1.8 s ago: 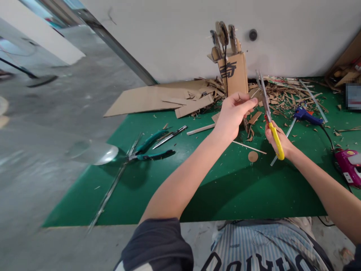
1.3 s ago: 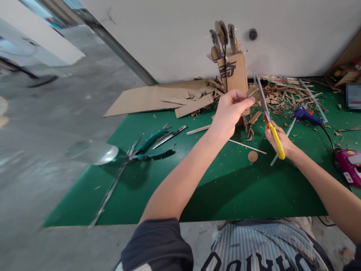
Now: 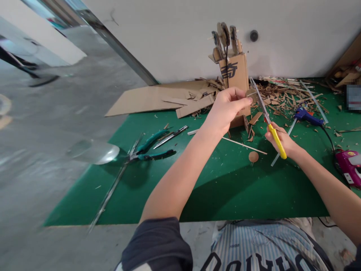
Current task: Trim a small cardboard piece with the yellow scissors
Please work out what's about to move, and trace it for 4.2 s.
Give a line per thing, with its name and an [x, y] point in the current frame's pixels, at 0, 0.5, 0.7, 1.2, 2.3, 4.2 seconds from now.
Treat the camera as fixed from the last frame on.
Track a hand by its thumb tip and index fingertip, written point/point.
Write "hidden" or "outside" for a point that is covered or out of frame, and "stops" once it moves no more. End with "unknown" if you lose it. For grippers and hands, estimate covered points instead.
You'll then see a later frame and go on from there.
left hand: [253, 100]/[244, 100] [253, 99]/[247, 100] [254, 97]/[249, 99] [257, 95]/[255, 103] [261, 100]/[259, 109] [262, 99]/[256, 112]

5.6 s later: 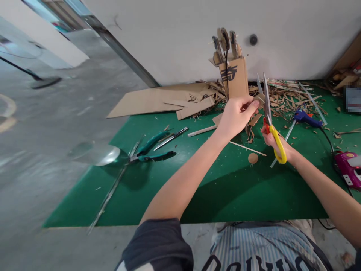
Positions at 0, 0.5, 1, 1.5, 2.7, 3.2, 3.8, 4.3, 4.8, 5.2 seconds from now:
yellow-handled scissors: hidden [269, 124] [269, 125] [269, 125] [267, 129] [266, 128] [282, 116] [275, 118] [269, 122] [267, 124]
small cardboard piece: [259, 101] [259, 100] [259, 100] [258, 102] [251, 104] [249, 104] [247, 94] [247, 92] [247, 94] [251, 94]
left hand: [258, 101]/[256, 113] [257, 102]/[255, 113] [265, 101]/[257, 113] [261, 105]/[255, 116] [254, 109]/[245, 118] [252, 109]/[244, 119] [255, 97]/[258, 93] [260, 95]/[257, 86] [256, 95]/[250, 91] [251, 96]/[252, 94]

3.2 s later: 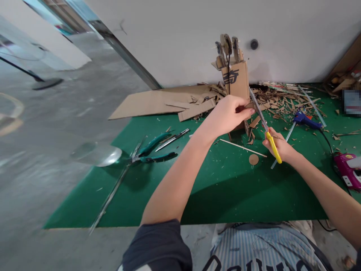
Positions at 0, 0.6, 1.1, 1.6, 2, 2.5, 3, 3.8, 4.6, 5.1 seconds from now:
yellow-handled scissors: [266, 129] [282, 118] [275, 120] [270, 124] [268, 126] stops
small cardboard piece: [250, 106] [248, 97] [248, 95] [248, 97] [252, 97] [256, 104] [256, 105] [255, 106] [249, 98] [253, 101]
left hand: [253, 112]/[245, 120] [256, 100]/[259, 96] [261, 98]/[258, 89] [257, 98]/[251, 94] [252, 98]/[253, 96] [257, 101]/[256, 103] [258, 102]/[256, 103] [255, 103]/[255, 103] [249, 97]/[249, 93] [252, 98]/[249, 96]
right hand: [258, 142]/[264, 145] [282, 119]/[275, 132] [273, 126]/[266, 133] [266, 134]/[261, 136] [263, 138]/[260, 137] [263, 136]/[262, 137] [261, 136]/[265, 138] [260, 137]/[267, 139] [261, 136]/[266, 137] [262, 136]/[265, 137]

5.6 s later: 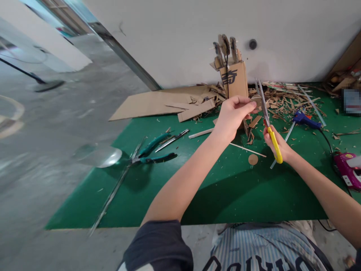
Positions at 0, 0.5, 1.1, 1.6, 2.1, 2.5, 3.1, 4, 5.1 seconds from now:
small cardboard piece: [256, 102] [256, 102] [253, 103] [252, 104] [252, 105] [248, 98] [252, 97] [257, 103] [255, 102]
left hand: [257, 103]/[252, 104] [256, 104]/[253, 105] [254, 104]/[249, 103] [252, 104]/[250, 103] [254, 106]/[252, 106] [249, 102]/[249, 93] [253, 98]/[245, 99] [258, 103]/[254, 108] [256, 102]/[252, 107]

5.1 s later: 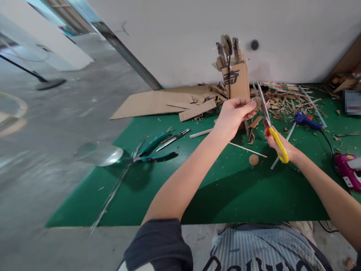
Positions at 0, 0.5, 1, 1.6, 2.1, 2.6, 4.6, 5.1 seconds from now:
small cardboard piece: [257, 102] [257, 103] [258, 103] [255, 105] [255, 108] [257, 105] [249, 97] [246, 93]
left hand: [258, 102]/[254, 107] [260, 104]/[255, 107] [260, 105]/[255, 109] [260, 106]/[253, 110] [256, 111]/[252, 112] [258, 106]/[256, 108] [260, 99]/[249, 91] [255, 97]/[245, 87]

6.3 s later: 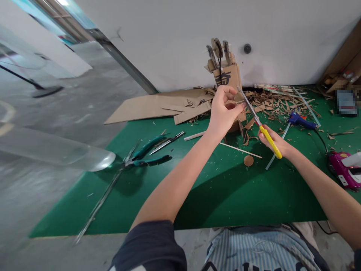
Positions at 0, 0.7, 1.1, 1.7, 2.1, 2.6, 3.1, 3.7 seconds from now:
small cardboard piece: [239, 99] [227, 91] [233, 96] [230, 87] [233, 89] [242, 97] [244, 100] [237, 100]
left hand: [248, 104]/[236, 95] [236, 92]/[230, 84] [235, 94]/[237, 91] [231, 85]/[230, 82] [237, 90]/[233, 91] [246, 101]/[239, 105] [249, 103]/[243, 108] [240, 105]/[234, 108]

